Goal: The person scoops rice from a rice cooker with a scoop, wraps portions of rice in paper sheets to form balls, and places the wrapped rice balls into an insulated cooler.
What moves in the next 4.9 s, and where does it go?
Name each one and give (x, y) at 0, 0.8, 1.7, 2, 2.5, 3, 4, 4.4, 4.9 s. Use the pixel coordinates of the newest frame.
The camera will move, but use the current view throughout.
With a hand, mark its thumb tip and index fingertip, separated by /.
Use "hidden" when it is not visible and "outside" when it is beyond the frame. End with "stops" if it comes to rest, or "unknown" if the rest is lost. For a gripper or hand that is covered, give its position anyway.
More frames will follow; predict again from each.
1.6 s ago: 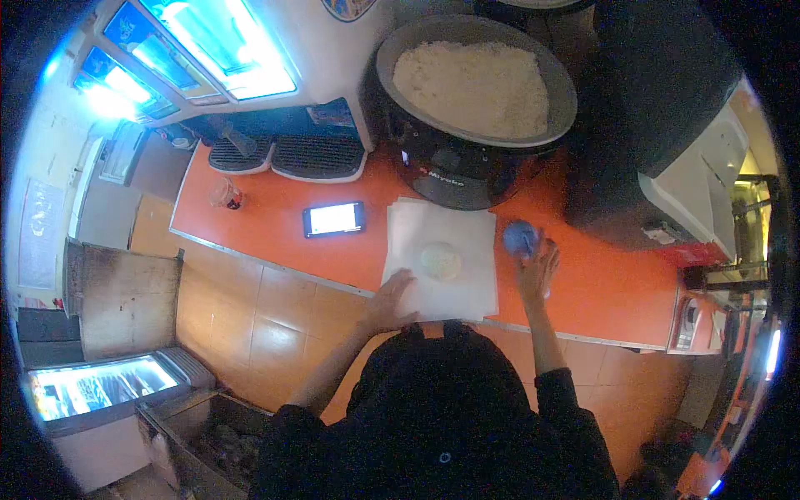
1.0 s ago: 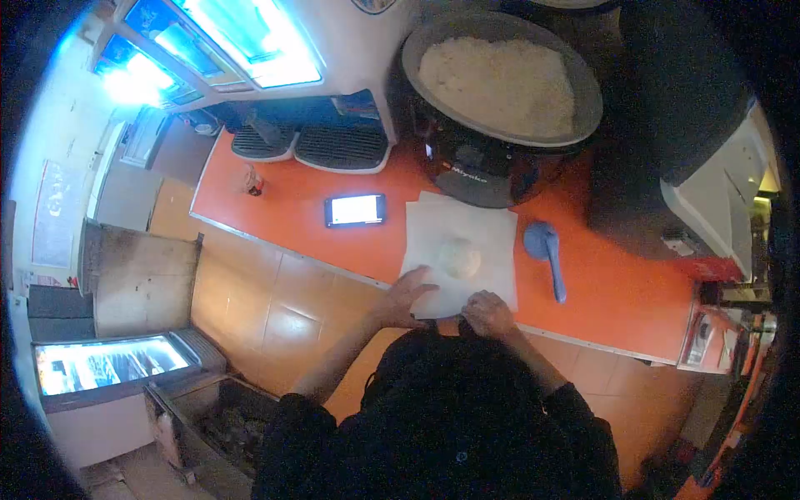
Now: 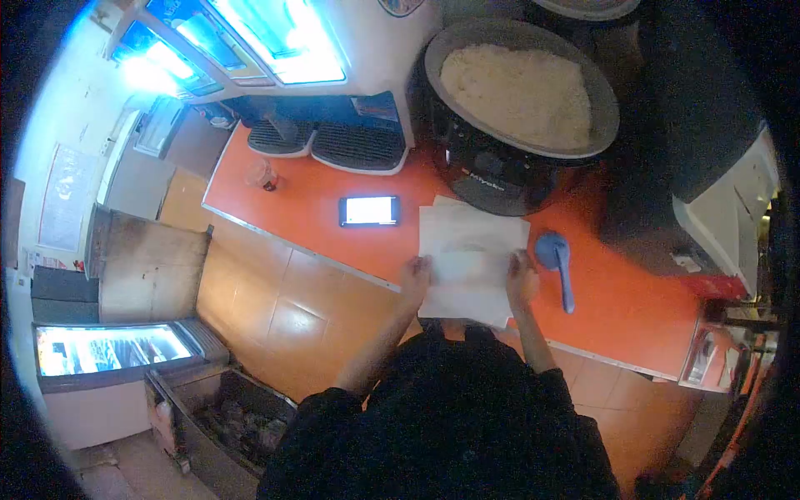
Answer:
rice ball with white paper wrapper: (469, 265) (468, 257) (474, 258) (477, 261) (477, 266) (471, 269) (472, 275) (475, 271) (494, 261)
left hand: (428, 260)/(427, 267) (430, 264)/(432, 256) (463, 258)/(466, 252) (455, 279)/(470, 263) (462, 294)/(476, 271) (448, 284)/(451, 280) (467, 292)/(463, 273) (479, 269)/(461, 253) (486, 240)/(493, 239)
right hand: (512, 260)/(517, 257) (469, 288)/(468, 258) (481, 286)/(472, 262) (489, 280)/(482, 261) (527, 265)/(522, 248) (496, 281)/(492, 271) (490, 289)/(494, 268) (489, 284)/(495, 257) (500, 276)/(507, 247)

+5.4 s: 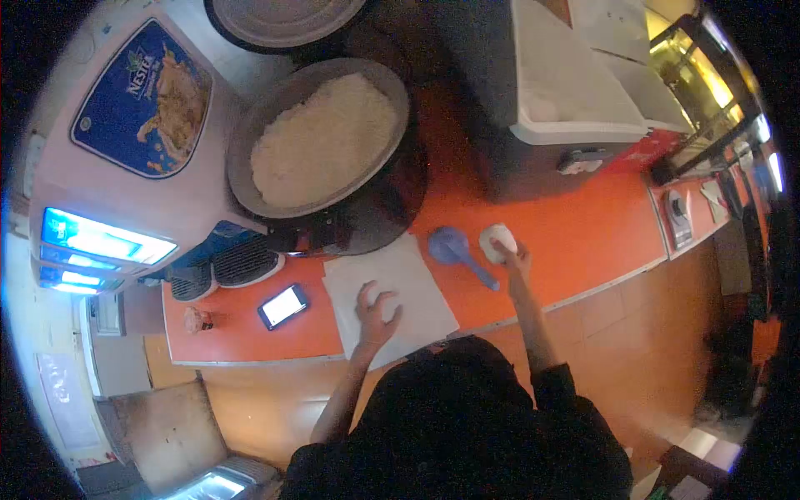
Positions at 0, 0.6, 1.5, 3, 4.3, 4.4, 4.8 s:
blue plastic rice scoop: (455, 250) (451, 231) (269, 160) (282, 180) (406, 289) (397, 286) (372, 304)
rice ball with white paper wrapper: hidden hidden hidden (283, 192) (396, 292) (383, 294) (368, 307)
left hand: (400, 309)/(390, 287) (378, 322)/(363, 296) (371, 323)/(357, 296) (375, 324)/(359, 298) (383, 335)/(348, 290) stops
right hand: (496, 242)/(501, 235) (466, 252)/(479, 230) (287, 138)/(276, 127) (302, 169)/(282, 148) (418, 300)/(419, 292) (413, 293)/(406, 276) (373, 312)/(364, 288)

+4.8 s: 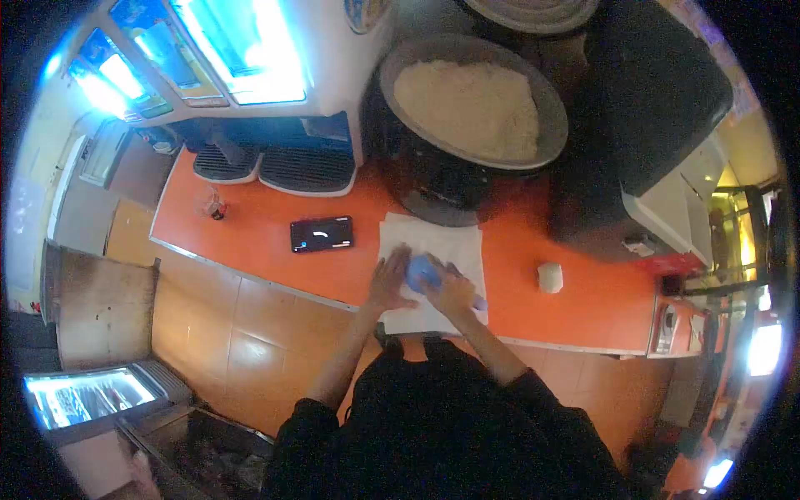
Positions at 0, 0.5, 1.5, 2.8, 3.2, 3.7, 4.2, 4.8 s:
blue plastic rice scoop: (426, 274) (434, 273) (512, 263) stops
rice ball with white paper wrapper: (425, 275) (431, 277) (435, 269) (425, 280) (430, 270) (445, 274) stops
left hand: (418, 308)/(406, 250) (410, 308)/(406, 255) (423, 316)/(426, 297) (381, 268)/(381, 263) (394, 261)/(392, 255) (443, 286)/(434, 278) (440, 305)/(446, 280) (445, 303)/(461, 276)
right hand: (427, 282)/(430, 255) (429, 277)/(437, 261) (465, 305)/(460, 294) (440, 304)/(433, 275) (434, 302)/(431, 274) (436, 303)/(431, 277) (447, 275)/(444, 262) (488, 283)/(487, 269)

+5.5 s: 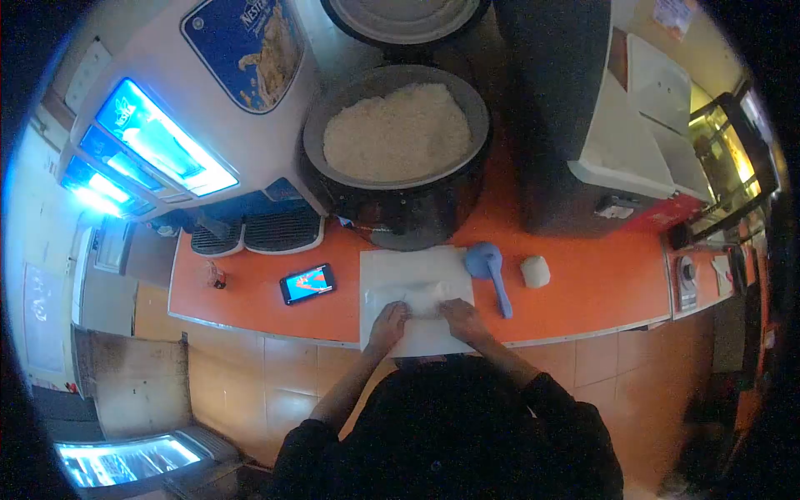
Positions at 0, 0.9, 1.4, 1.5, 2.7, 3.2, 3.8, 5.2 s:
blue plastic rice scoop: (488, 267) (488, 267) (488, 267) (488, 267) (488, 267) (488, 267) (489, 157) (370, 165)
rice ball with white paper wrapper: (422, 299) (424, 294) (429, 293) (423, 298) (496, 278) (574, 287) hidden (564, 288)
left hand: (405, 317)/(407, 307) (410, 302)/(406, 294) (428, 301)/(420, 291) (415, 295)/(407, 285) (417, 313)/(413, 292) (406, 318)/(409, 295) (403, 313)/(405, 291) (402, 313)/(403, 292)
right hand: (448, 317)/(441, 308) (443, 300)/(437, 288) (441, 312)/(444, 284) (437, 307)/(432, 284) (503, 278)/(492, 272) (558, 288)/(581, 292) (507, 182)/(517, 161) (400, 143)/(383, 134)

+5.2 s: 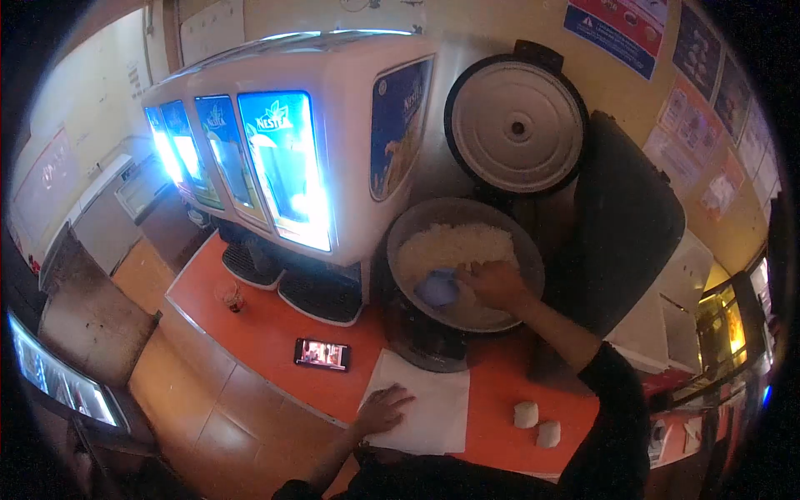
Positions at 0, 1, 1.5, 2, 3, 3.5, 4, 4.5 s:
blue plastic rice scoop: (439, 287) (430, 279) (476, 264) (450, 273) (480, 302) (445, 252) (445, 225) (436, 289)
left hand: (404, 415)/(413, 398) (451, 343)/(396, 326) (447, 346)/(396, 334) (436, 334)/(400, 325) (436, 346)/(420, 333) (435, 346)/(401, 331) stops
right hand: (474, 281)/(463, 267) (455, 274)/(442, 261) (491, 281)/(491, 244) (463, 268)/(473, 261) (491, 307)/(478, 280) (449, 256)/(461, 237) (438, 233)/(466, 220) (434, 289)/(455, 282)

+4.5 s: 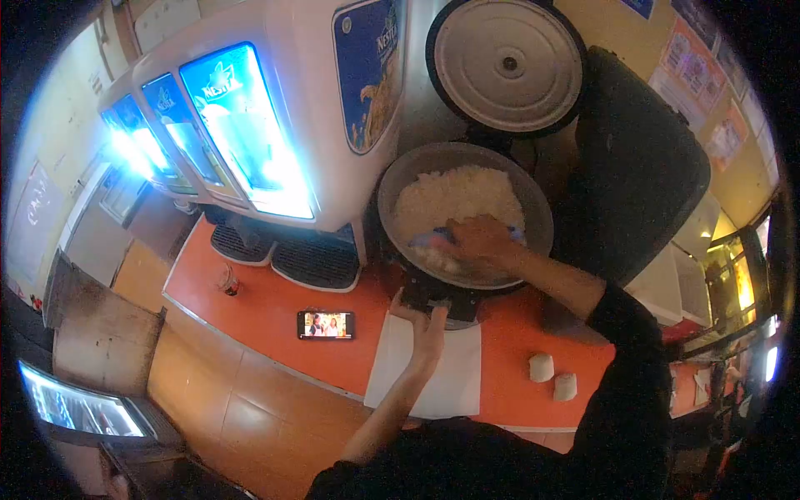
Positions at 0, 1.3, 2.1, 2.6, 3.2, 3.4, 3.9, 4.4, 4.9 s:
blue plastic rice scoop: (436, 244) (432, 237) (507, 238) (451, 369) (423, 368) (431, 363) (465, 362) (498, 357) (498, 357)
rice ball with white paper wrapper: hidden (432, 252) (503, 235) (445, 366) (438, 365) (435, 365) (429, 363) stops
left hand: (441, 305)/(409, 295) (441, 305)/(404, 289) (429, 325)/(401, 310) (420, 397)/(408, 346) (418, 397)/(406, 346) (424, 399)/(408, 348) (418, 394)/(396, 347) (412, 414)/(408, 384) (399, 406)/(395, 396)
right hand: (434, 245)/(457, 234) (434, 240)/(459, 220) (532, 207)/(523, 243) (460, 363)/(461, 377) (418, 378)/(431, 355) (424, 374)/(435, 353) (461, 366)/(473, 348) (445, 405)/(450, 392) (438, 400)/(442, 395)

